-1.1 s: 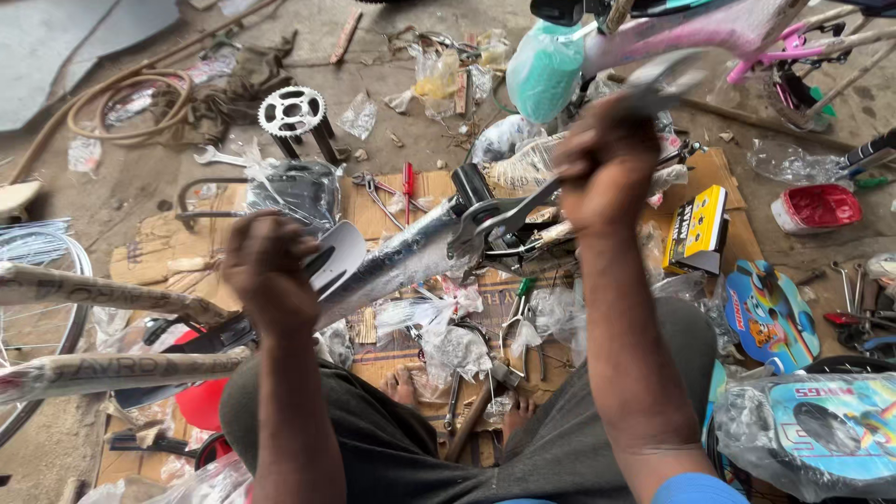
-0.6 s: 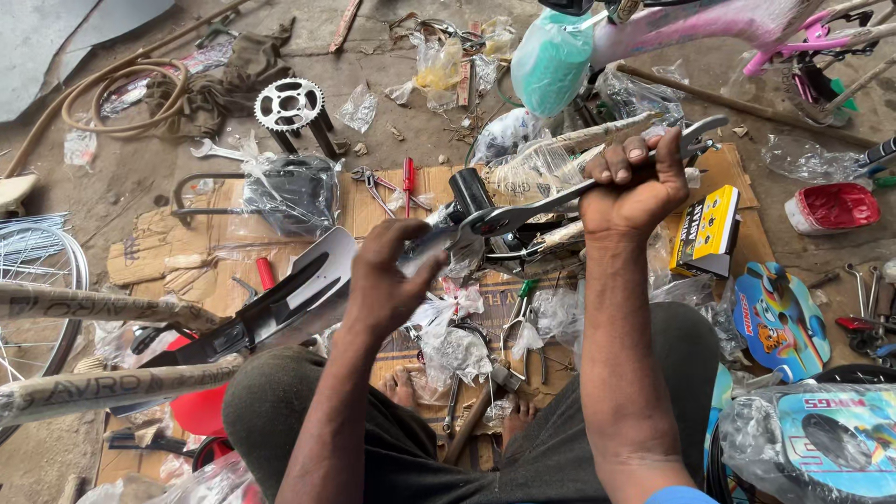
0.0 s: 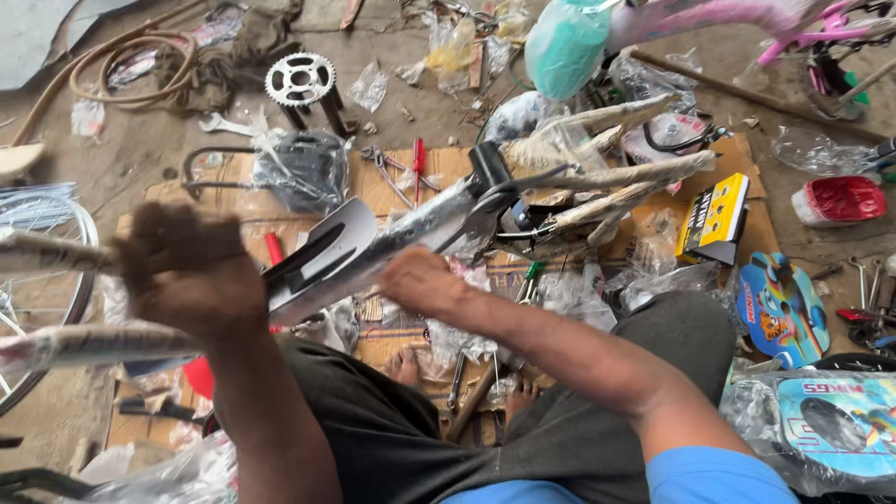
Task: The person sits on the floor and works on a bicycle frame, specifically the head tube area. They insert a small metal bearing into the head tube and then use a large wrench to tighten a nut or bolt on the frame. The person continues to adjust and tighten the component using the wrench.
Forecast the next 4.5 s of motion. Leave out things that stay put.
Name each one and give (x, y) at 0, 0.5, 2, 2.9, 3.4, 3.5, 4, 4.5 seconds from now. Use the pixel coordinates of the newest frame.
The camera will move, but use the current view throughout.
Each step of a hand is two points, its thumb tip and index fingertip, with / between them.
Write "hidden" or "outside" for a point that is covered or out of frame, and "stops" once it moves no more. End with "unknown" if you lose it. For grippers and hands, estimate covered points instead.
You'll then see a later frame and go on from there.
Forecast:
large flat steel wrench: (448, 249) (535, 225) (601, 92) (549, 209) (559, 244) (529, 269) (505, 262) (520, 205)
plastic-wrapped grey bicycle frame: (409, 235) (409, 235) (389, 237) (374, 248) (381, 251) stops
left hand: (119, 246)/(162, 225) (209, 221)/(237, 200) (431, 235)/(384, 208) (438, 231)/(414, 189) (489, 182)/(470, 155) (512, 159)/(498, 142) (483, 139)/(465, 138) (466, 157)/(447, 140)
right hand: (400, 279)/(386, 281) (545, 171)/(525, 176) (556, 89)/(561, 73) (505, 192)/(510, 173) (542, 198)/(550, 193) (522, 215)/(527, 206) (499, 234)/(502, 205) (510, 218)/(511, 211)

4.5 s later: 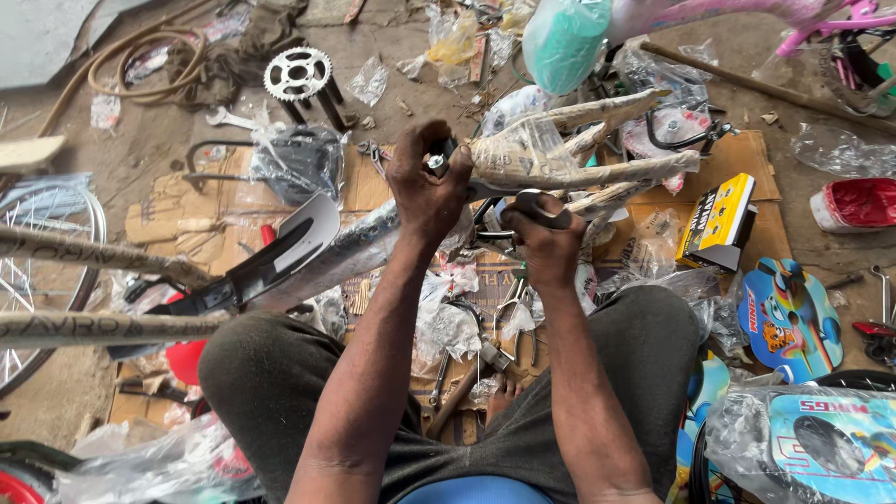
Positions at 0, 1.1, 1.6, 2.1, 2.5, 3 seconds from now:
large flat steel wrench: (522, 203) (511, 178) (558, 243) (495, 279) (342, 255) (377, 224)
small metal bearing: (435, 162) (388, 207) hidden hidden hidden hidden
left hand: (463, 149)/(445, 131) (417, 173)/(415, 164) (389, 227)/(383, 234) (438, 324)/(467, 340) (347, 246)/(371, 233) (377, 238)/(369, 241)
right hand: (511, 216)/(512, 209) (503, 180)/(521, 154) (609, 189)/(595, 185) (576, 247)/(545, 229) (532, 240)/(503, 247) (451, 227)/(447, 228)

